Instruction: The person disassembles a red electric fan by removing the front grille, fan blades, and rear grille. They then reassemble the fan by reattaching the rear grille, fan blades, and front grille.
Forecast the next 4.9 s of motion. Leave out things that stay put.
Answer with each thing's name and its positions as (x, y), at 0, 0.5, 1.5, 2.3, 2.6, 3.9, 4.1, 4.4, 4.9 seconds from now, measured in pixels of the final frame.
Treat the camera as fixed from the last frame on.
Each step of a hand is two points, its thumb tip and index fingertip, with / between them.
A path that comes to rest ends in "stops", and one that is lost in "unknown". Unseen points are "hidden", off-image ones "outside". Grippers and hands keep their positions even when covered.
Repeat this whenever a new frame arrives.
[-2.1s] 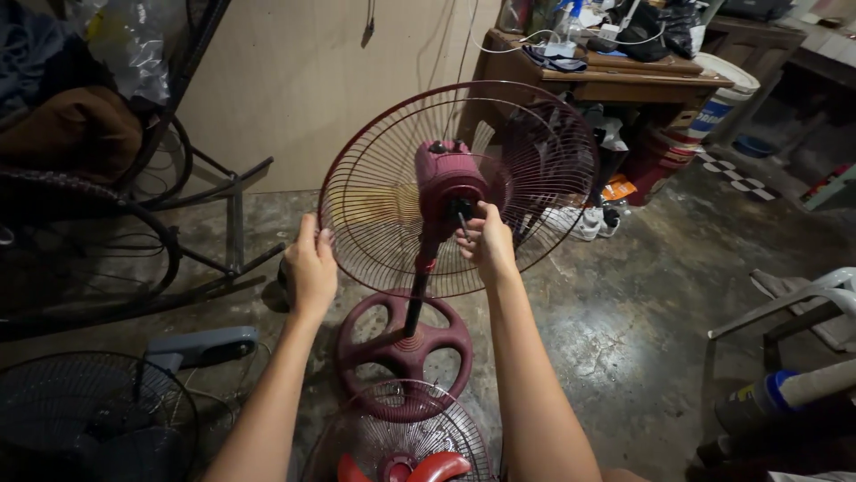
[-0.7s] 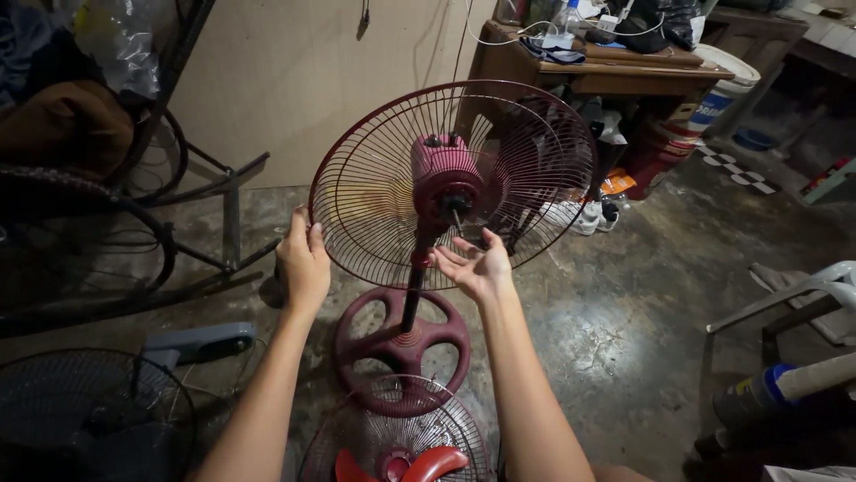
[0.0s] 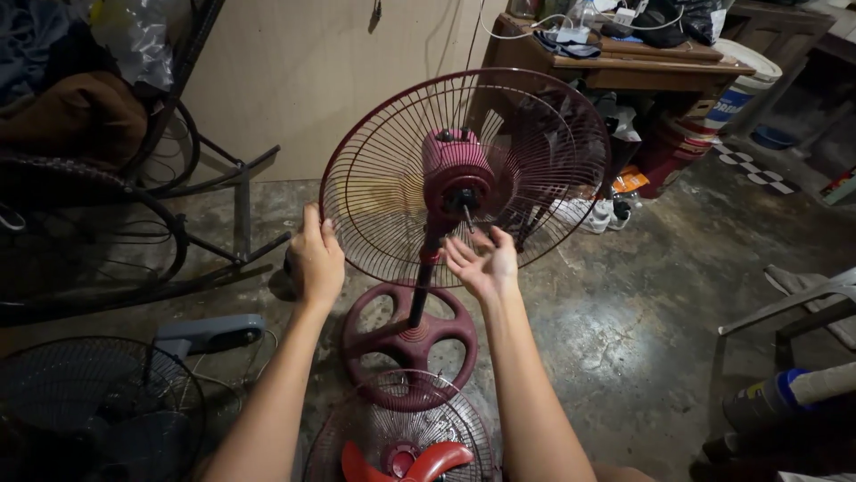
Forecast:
maroon wire rear fan grille: (464, 187) (464, 192) (465, 186) (464, 189) (466, 187) (406, 479) (411, 470) (413, 478) outside
black plastic grille lock nut: (464, 199) (463, 212) (463, 210) (518, 281) (575, 231) hidden hidden hidden hidden
left hand: (326, 224)/(321, 214) (327, 222)/(320, 214) (326, 224)/(319, 213) (326, 226)/(319, 216) (326, 226)/(317, 209) (310, 474)/(303, 450) (324, 480)/(312, 445) outside/(310, 442) (365, 381)/(366, 375)
right hand: (493, 224)/(464, 226) (495, 234)/(457, 236) (476, 194)/(445, 213) (532, 257)/(512, 258) (558, 230)/(567, 222) (475, 481)/outside (480, 475)/outside (472, 467)/(487, 463) (469, 350)/(464, 356)

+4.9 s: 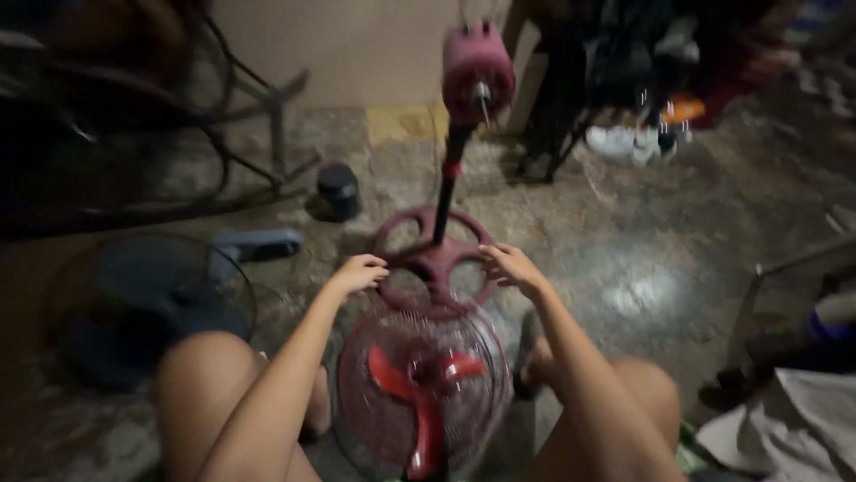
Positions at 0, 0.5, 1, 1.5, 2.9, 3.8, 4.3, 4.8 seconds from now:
left hand: (385, 278)/(387, 276) (320, 199)/(370, 190) (293, 205)/(355, 189) (335, 199)/(395, 192) (351, 205)/(399, 190) (347, 199)/(414, 189) (309, 194)/(379, 174) (278, 192)/(343, 168)
right hand: (480, 254)/(476, 263) (526, 212)/(457, 208) (577, 206)/(508, 185) (565, 207)/(499, 187) (550, 205)/(488, 191) (547, 205)/(479, 190) (568, 204)/(498, 181) (596, 203)/(523, 178)

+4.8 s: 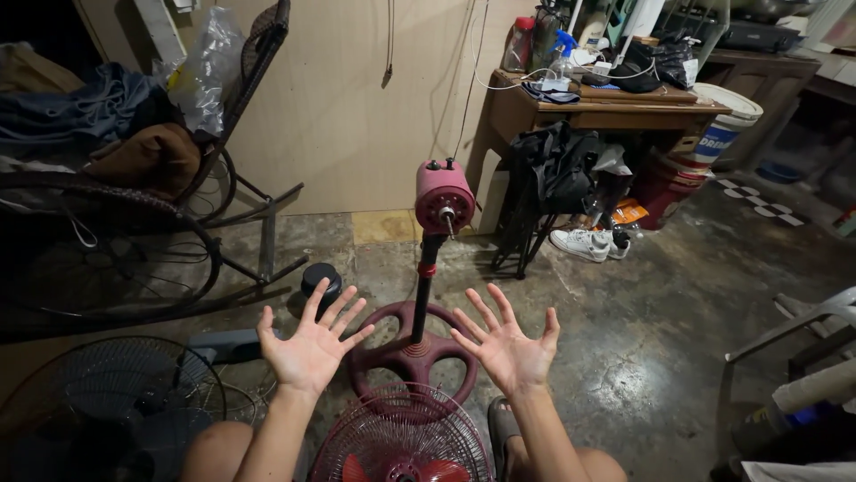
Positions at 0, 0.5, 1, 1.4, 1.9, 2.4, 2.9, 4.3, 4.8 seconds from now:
maroon wire rear fan grille: (404, 462) (404, 462) (404, 462) (404, 462) outside outside (411, 436) (445, 214) (446, 200)
black plastic grille lock nut: outside outside outside outside outside outside (530, 381) (552, 250) (550, 233)
left hand: (265, 305)/(327, 278) (271, 303)/(334, 278) (288, 306)/(342, 283) (350, 381)/(363, 377) outside (336, 462)/(329, 475) (343, 350)/(344, 360) (354, 232)/(346, 223) (353, 228)/(343, 207)
right hand: (553, 307)/(490, 283) (554, 305)/(489, 282) (531, 308)/(472, 295) (417, 410)/(407, 413) outside (422, 472)/(431, 480) (541, 354)/(529, 361) (536, 252)/(542, 250) (535, 235)/(541, 234)

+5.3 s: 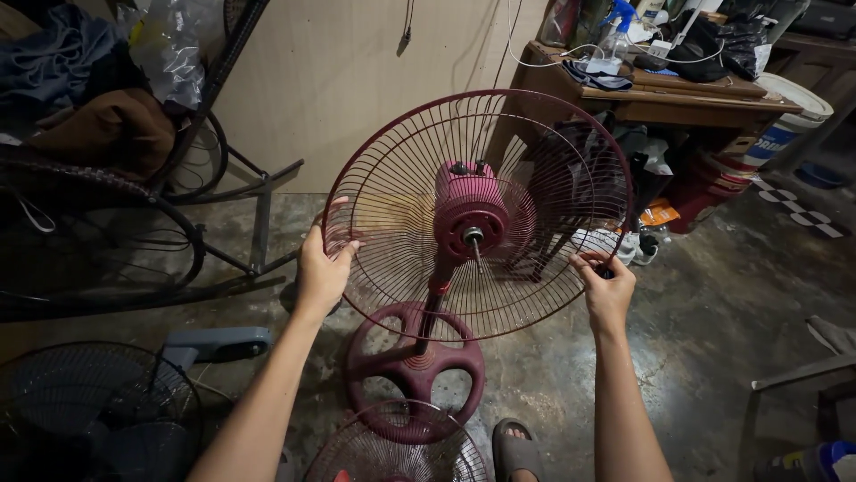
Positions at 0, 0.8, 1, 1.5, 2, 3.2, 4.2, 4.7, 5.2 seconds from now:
black plastic grille lock nut: (605, 270) (597, 268) (598, 270) (594, 270) (597, 274) (466, 243) (466, 230) stops
left hand: (356, 244)/(343, 207) (358, 232)/(343, 203) (361, 230)/(342, 201) (400, 239)/(408, 211) (466, 250)/(475, 215) (459, 249)/(469, 211) (458, 252)/(471, 211) stops
right hand: (573, 258)/(579, 256) (570, 253)/(578, 253) (572, 252)/(580, 255) (572, 250)/(586, 269) (577, 250)/(591, 266) (461, 258)/(491, 240) (478, 253)/(466, 226) (460, 247)/(497, 235) (461, 229)/(491, 232)

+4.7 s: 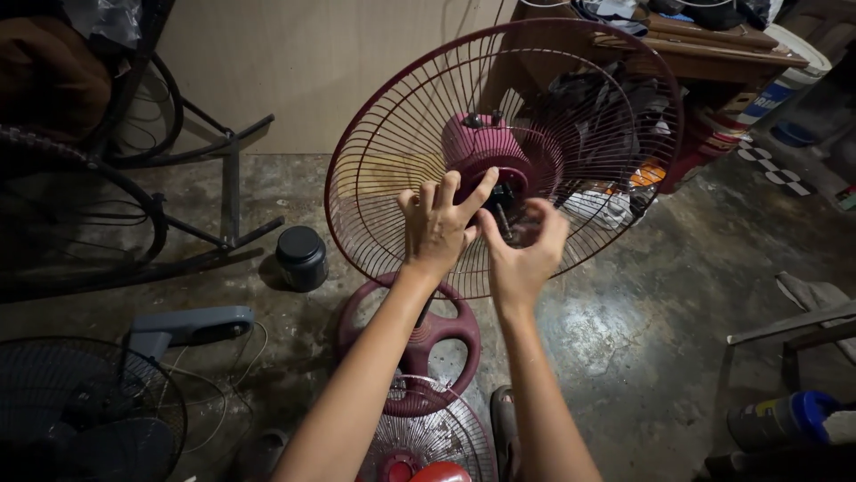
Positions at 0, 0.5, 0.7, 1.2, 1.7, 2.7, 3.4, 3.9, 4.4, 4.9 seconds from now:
maroon wire rear fan grille: (499, 175) (500, 182) (499, 181) (499, 181) (494, 187) (489, 192) (496, 190) stops
black plastic grille lock nut: (499, 195) (501, 199) (501, 198) (506, 201) (503, 202) (492, 209) (497, 212) (505, 212) stops
right hand: (482, 216)/(523, 203) (483, 195)/(515, 199) (483, 200)/(512, 191) (491, 211)/(527, 184) (488, 207)/(513, 195) (497, 195)/(516, 211) (503, 198)/(511, 215) (487, 222)/(524, 200) (488, 220)/(522, 199) (493, 226)/(521, 195)

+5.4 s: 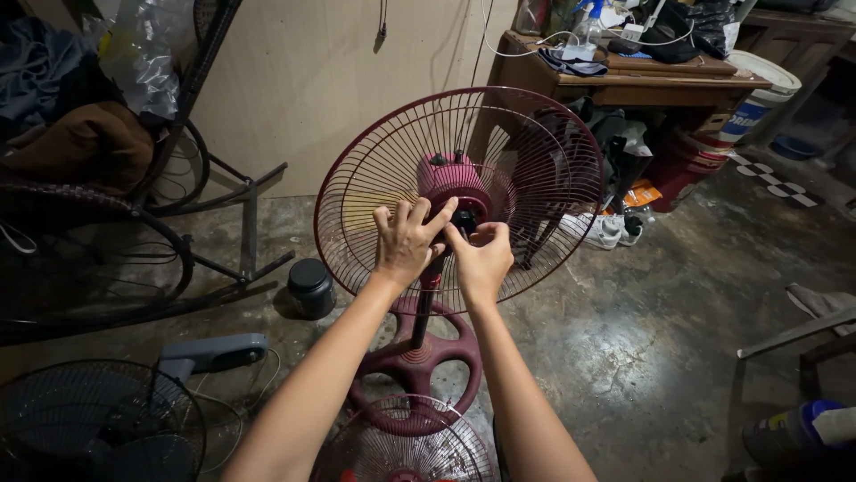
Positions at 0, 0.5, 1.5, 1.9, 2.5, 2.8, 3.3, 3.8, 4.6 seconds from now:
right hand: (451, 224)/(482, 230) (451, 224)/(473, 228) (477, 215)/(474, 237) (473, 212)/(472, 241) (477, 211)/(479, 238) (447, 229)/(476, 225) (456, 233)/(477, 228) (471, 227)/(488, 234) (484, 219)/(482, 237)

